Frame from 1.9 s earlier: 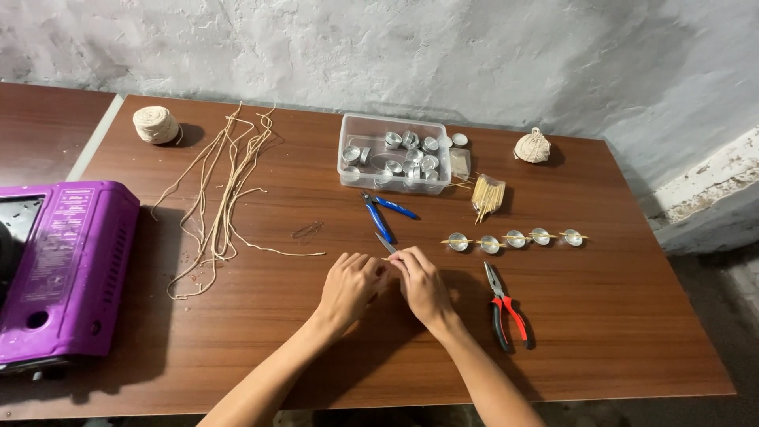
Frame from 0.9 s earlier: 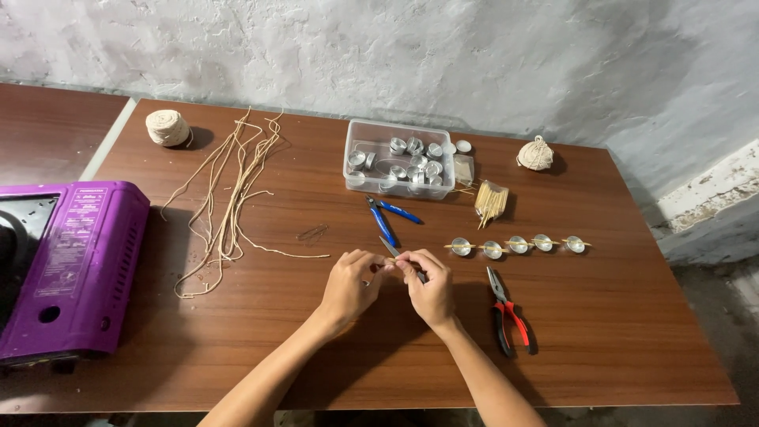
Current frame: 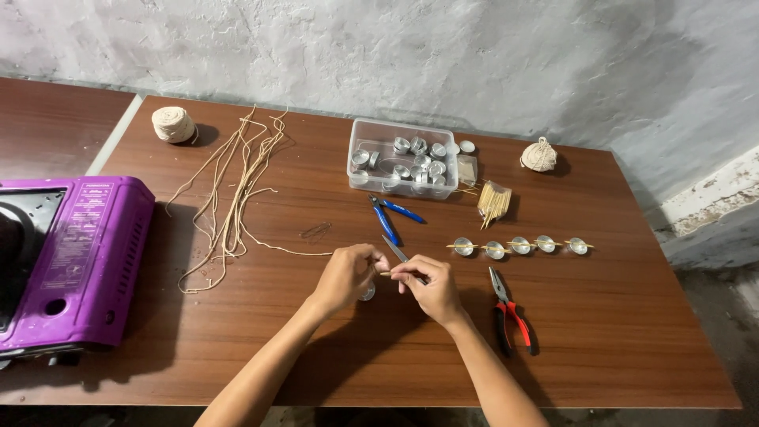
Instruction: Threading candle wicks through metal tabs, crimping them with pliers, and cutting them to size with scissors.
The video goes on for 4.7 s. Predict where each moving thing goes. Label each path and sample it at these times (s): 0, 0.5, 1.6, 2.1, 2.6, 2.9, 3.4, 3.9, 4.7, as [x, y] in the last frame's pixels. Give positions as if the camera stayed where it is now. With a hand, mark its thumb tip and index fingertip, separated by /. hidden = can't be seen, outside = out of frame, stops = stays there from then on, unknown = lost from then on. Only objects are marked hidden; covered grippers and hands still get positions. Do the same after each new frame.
small wooden stick: [385, 274] [397, 268] [389, 271] [391, 278] [391, 265] [395, 261] [395, 264] stops
left hand: [387, 267]/[382, 267] [392, 272]/[396, 266] [390, 268]/[386, 272] [391, 274]/[391, 272] [394, 275]/[393, 279] [390, 262]/[393, 258] [391, 263]/[390, 266] [391, 265]/[387, 266] [386, 263]/[377, 268]
right hand: [392, 270]/[391, 275] [404, 258]/[401, 259] [390, 269]/[389, 268] [394, 276]/[395, 277] [398, 263]/[400, 259] [403, 261]/[402, 260] [398, 262]/[400, 259] [394, 265]/[395, 263] [393, 264]/[390, 265]

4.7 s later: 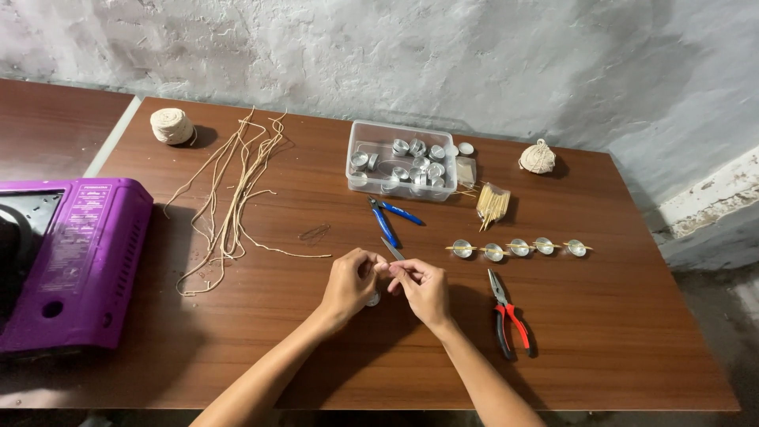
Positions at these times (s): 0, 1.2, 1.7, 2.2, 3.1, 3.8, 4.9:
red and black needle-nose pliers: [505, 308] [505, 308] [505, 308] [511, 313] [519, 319] [422, 296] [421, 294]
left hand: [385, 266]/[376, 270] [383, 263]/[376, 264] [389, 269]/[386, 269] [383, 260]/[382, 263] [387, 262]/[395, 249] [396, 269]/[400, 267] [394, 268]/[399, 263]
right hand: [391, 266]/[388, 267] [389, 266]/[386, 274] [390, 273]/[391, 279] [449, 299]/[466, 282] [524, 332]/[527, 339] [426, 316]/[437, 323] [420, 307]/[428, 311]

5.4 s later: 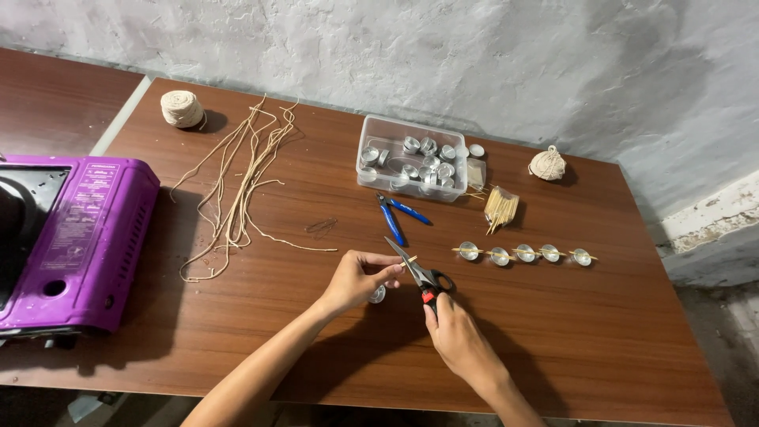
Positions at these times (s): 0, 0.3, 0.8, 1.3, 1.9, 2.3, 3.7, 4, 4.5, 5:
right hand: [426, 311]/[435, 318] [428, 311]/[436, 316] [427, 311]/[432, 307] [428, 308]/[436, 312] [432, 307]/[438, 316] [431, 311]/[436, 318] [426, 309]/[431, 315] [425, 309]/[433, 318] [425, 309]/[426, 289] [425, 306]/[435, 317]

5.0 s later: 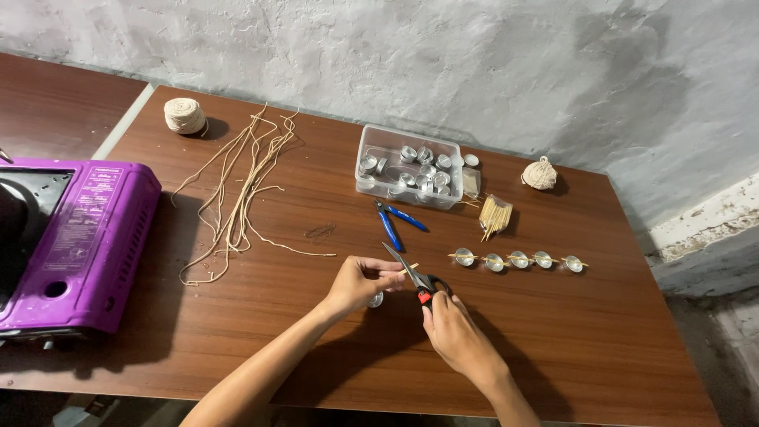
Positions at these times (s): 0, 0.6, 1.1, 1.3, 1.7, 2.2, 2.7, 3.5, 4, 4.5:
red and black needle-nose pliers: [426, 297] [425, 297] [473, 304] [507, 311] [533, 325] [528, 317] [530, 326] stops
black-handled scissors: [421, 278] [421, 278] [421, 278] [421, 278] [421, 278] [421, 278] [417, 282] [428, 266] [384, 268] [388, 270]
small wooden stick: [407, 269] [407, 269] [398, 258] [393, 255] [386, 248] [352, 227] [360, 269] stops
long strand of wick string: [264, 240] [264, 240] [264, 240] [264, 240] [264, 240] [264, 240] [264, 240] [274, 230] [295, 237] [300, 234]
left hand: [403, 278]/[403, 270] [404, 277]/[404, 271] [397, 266]/[399, 261] [393, 258]/[393, 259] [385, 255]/[386, 253] [356, 233]/[357, 230] [331, 260]/[334, 247] [348, 227]/[347, 225] [358, 238]/[363, 238] [366, 243]/[372, 239]
right hand: [423, 311]/[432, 321] [424, 311]/[427, 293] [473, 316]/[475, 315] [512, 323]/[513, 325] [541, 328]/[539, 326] [512, 312]/[512, 307] [429, 301]/[430, 280] [434, 293]/[433, 271] [373, 285]/[375, 274] [382, 284]/[383, 285]

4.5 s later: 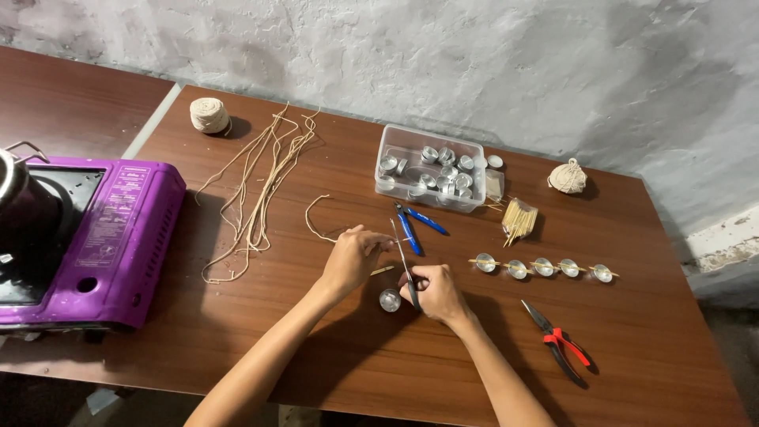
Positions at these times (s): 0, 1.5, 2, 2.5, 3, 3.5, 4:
black-handled scissors: [409, 278] [446, 295] [470, 323] stops
small wooden stick: [381, 270] [381, 270] [381, 270] [381, 260] [381, 250] [408, 253] [413, 256]
long strand of wick string: [321, 237] [293, 217] stops
left hand: [387, 246]/[393, 242] [372, 216]/[364, 216] [401, 259]/[395, 246] [395, 268]/[387, 254] [393, 255]/[391, 249] [404, 244]/[407, 246] [406, 247]/[408, 250]
right hand: [402, 288]/[403, 289] [454, 317]/[455, 292] [421, 270]/[421, 248] [419, 271]/[416, 259] [422, 264]/[420, 255] [422, 261]/[424, 252] [424, 260]/[427, 253]

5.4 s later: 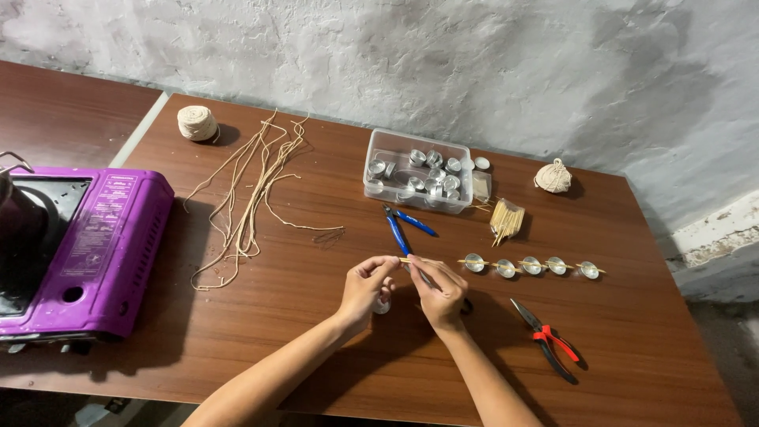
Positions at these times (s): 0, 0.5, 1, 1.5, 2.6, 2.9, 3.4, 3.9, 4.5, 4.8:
small wooden stick: [403, 260] [401, 257] [402, 262] [399, 261] [398, 265] [396, 269] [383, 295] stops
left hand: [397, 260]/[399, 261] [395, 259]/[395, 260] [399, 263]/[396, 264] [397, 263]/[394, 266] [396, 265]/[394, 258] [385, 270]/[384, 264] [370, 298]/[370, 292] [366, 304]/[367, 299] stops
right hand: [410, 261]/[408, 260] [405, 262]/[404, 255] [406, 263]/[402, 260] [405, 262]/[399, 261] [403, 271]/[402, 262] [403, 273]/[401, 267] [392, 292]/[386, 292] [391, 300]/[387, 299] stops

